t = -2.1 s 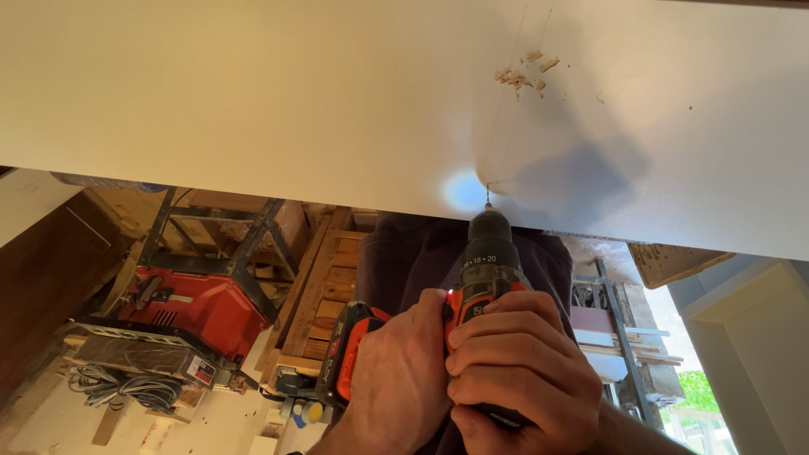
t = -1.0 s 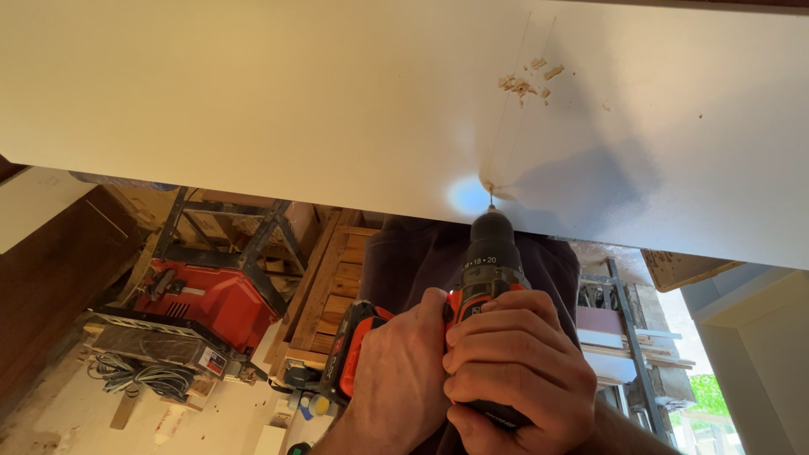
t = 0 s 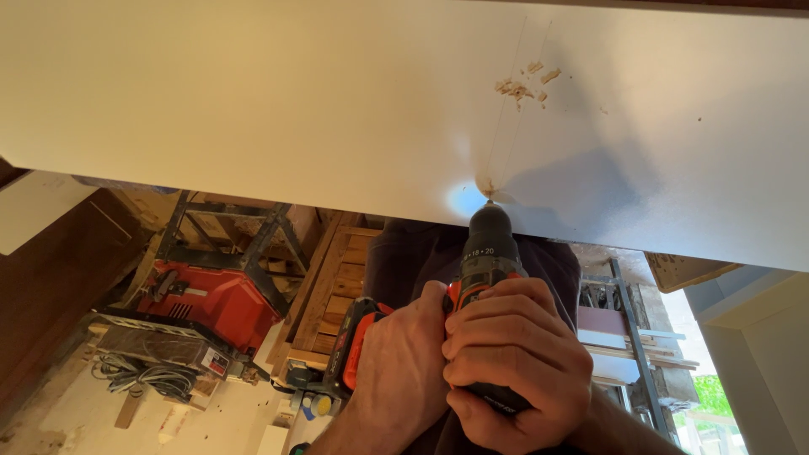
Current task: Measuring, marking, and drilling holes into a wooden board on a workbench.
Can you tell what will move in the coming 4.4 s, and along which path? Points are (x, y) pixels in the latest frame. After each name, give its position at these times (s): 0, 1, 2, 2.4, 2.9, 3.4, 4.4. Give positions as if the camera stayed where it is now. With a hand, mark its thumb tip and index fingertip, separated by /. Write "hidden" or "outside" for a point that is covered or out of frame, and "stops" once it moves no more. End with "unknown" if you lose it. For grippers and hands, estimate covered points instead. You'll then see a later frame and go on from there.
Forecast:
long white board: (417, 116) (407, 164) (481, 150) (518, 138) (538, 130) (539, 133) (535, 124)
orange and black cordless drill: (487, 288) outside outside (495, 369) (519, 340) (526, 327) (534, 338)
left hand: (454, 325)/(441, 325) (349, 447)/(350, 422) outside/(384, 432) (444, 388)/(439, 364) (468, 364)/(461, 341) (489, 358)/(483, 326) (484, 382)/(489, 345)
right hand: (450, 384)/(448, 374) (496, 302)/(514, 232) (546, 253)/(518, 227) (567, 231)/(533, 222) (578, 228)/(539, 219) (566, 229)/(541, 208) (571, 227)/(547, 209)

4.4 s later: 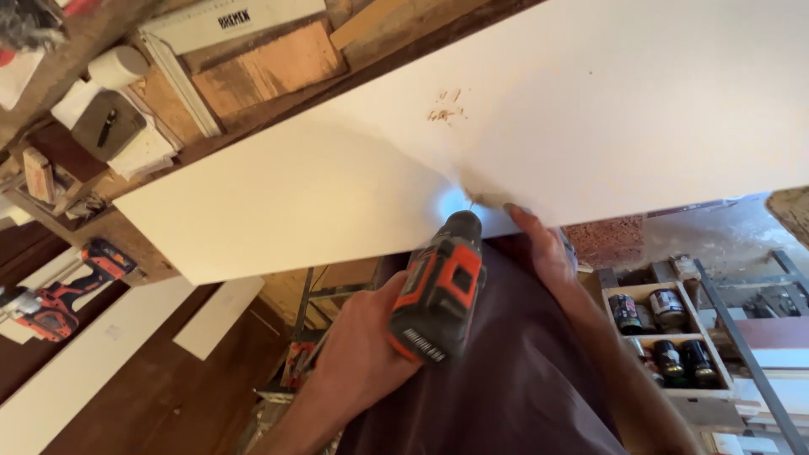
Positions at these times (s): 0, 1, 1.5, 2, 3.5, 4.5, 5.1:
long white board: (480, 142) (289, 215) (316, 183) (330, 172) (395, 199) (224, 318) (226, 288)
orange and black cordless drill: (442, 288) (131, 331) (122, 277) (106, 264) (123, 272) stops
left hand: (421, 333)/(424, 306) (135, 344)/(119, 329) (136, 293)/(111, 277) (132, 278)/(104, 272) (253, 206)/(220, 165) (107, 376)/(84, 328) (117, 345)/(93, 309)
right hand: (516, 209)/(521, 205) (396, 273)/(399, 230) (423, 248)/(426, 233) (446, 239)/(447, 232) (479, 91)/(541, 38) (494, 306)/(642, 206) (470, 264)/(598, 190)

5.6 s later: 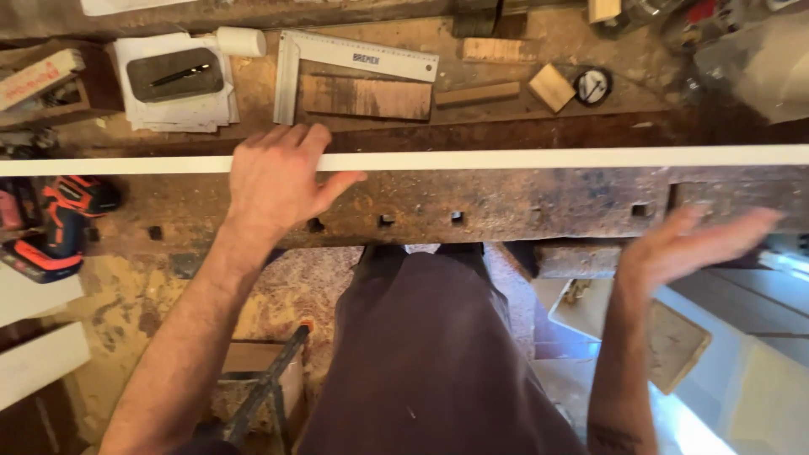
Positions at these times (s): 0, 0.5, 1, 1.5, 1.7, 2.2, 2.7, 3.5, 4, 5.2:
long white board: (442, 161) (430, 177) (440, 218) (447, 206) (447, 210) (427, 211) (428, 208) (440, 212) (447, 201) (455, 200)
left hand: (367, 174)/(321, 149) (326, 223)/(324, 202) (347, 271)/(361, 262) (426, 299)/(422, 245) (493, 302)/(491, 259) (501, 285)/(503, 237) (422, 303)/(425, 304) (334, 278)/(326, 275) (318, 274)/(326, 270) (324, 261)/(330, 261)
right hand: (685, 207)/(757, 207) (446, 282)/(447, 278) (577, 291)/(546, 285) (563, 277)/(540, 273) (566, 279)/(543, 275) (553, 289)/(532, 266) (543, 287)/(527, 271) (565, 233)/(568, 241) (524, 160)/(547, 157) (467, 107)/(465, 88)

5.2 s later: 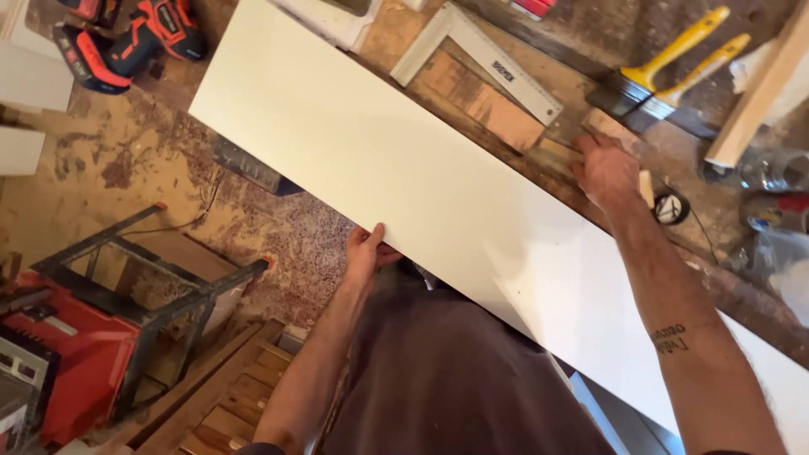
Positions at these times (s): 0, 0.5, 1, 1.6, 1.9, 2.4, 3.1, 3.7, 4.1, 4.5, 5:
long white board: (499, 234) (446, 188) (446, 188) (418, 140) (388, 134) (391, 139) (422, 148) stops
orange and black cordless drill: (145, 35) (145, 35) (145, 35) (145, 35) (145, 35) (145, 35) (148, 18) (190, 34) (419, 236) (440, 209) (447, 195)
small white-faced wood strip: (562, 154) (528, 179) (238, 206) (232, 179) (234, 154) hidden hidden hidden hidden hidden hidden
left hand: (380, 223)/(380, 226) (344, 221)/(337, 223) (194, 219)/(191, 205) (188, 195)/(183, 182) (184, 158)/(172, 141) (165, 168)/(145, 147) (150, 57)/(128, 17) (199, 45)/(209, 18) (399, 232)/(412, 216) (428, 205)/(432, 201) (433, 192)/(437, 183)
right hand: (575, 165)/(583, 147) (514, 182)/(524, 176) (267, 40)/(286, 45) outside outside outside (444, 197)/(446, 183) (462, 194)/(488, 170) (466, 194)/(443, 187) (475, 158)/(454, 158) (480, 146)/(458, 150)

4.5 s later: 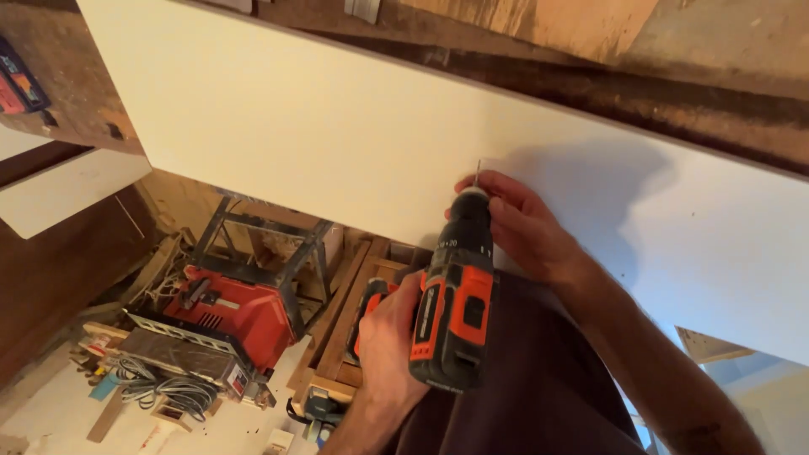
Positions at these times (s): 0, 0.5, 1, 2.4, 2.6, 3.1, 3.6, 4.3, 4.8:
orange and black cordless drill: (453, 303) (455, 288) (461, 284) (463, 216) (463, 215) (465, 211) (466, 207) (470, 200) (473, 194)
left hand: (432, 306)/(438, 290) (433, 293)/(438, 267) (438, 291)/(442, 271) (445, 282)/(434, 289) (444, 282)/(430, 290) (443, 281)/(431, 287) (448, 280)/(437, 284) (451, 275)/(440, 277) (451, 271)/(440, 272)
right hand: (491, 204)/(463, 187) (495, 185)/(467, 173) (501, 177)/(470, 167) (433, 251)/(415, 265) (431, 243)/(413, 260) (438, 235)/(416, 257) (449, 221)/(422, 249) (459, 200)/(428, 240) (464, 195)/(432, 228)

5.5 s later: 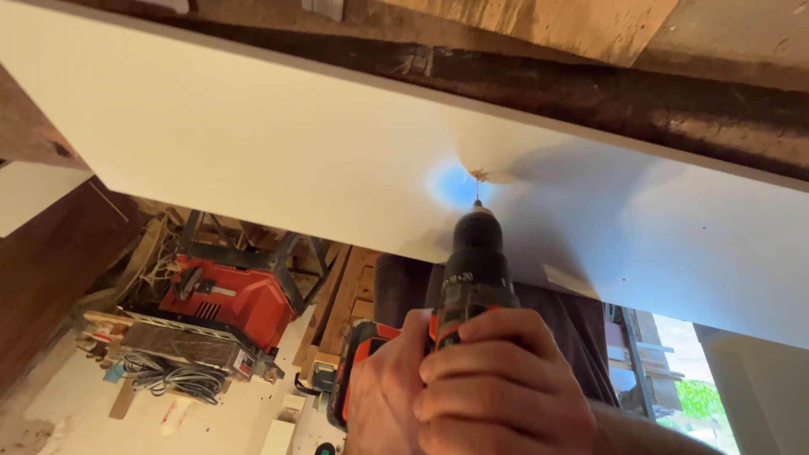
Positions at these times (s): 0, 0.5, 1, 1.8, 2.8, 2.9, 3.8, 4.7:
orange and black cordless drill: (470, 303) (418, 380) (407, 362) (407, 354) (415, 345) (414, 344) (415, 334) (421, 385)
left hand: (451, 356)/(447, 361) (408, 405)/(404, 407) (403, 392)/(405, 368) (405, 384)/(403, 377) (415, 376)/(408, 370) (414, 376)/(409, 371) (413, 366)/(407, 368) (408, 413)/(407, 415)
right hand: (449, 436)/(424, 428) outside outside outside/(356, 448) outside/(369, 440) outside/(369, 439) (366, 445)/(369, 430) outside

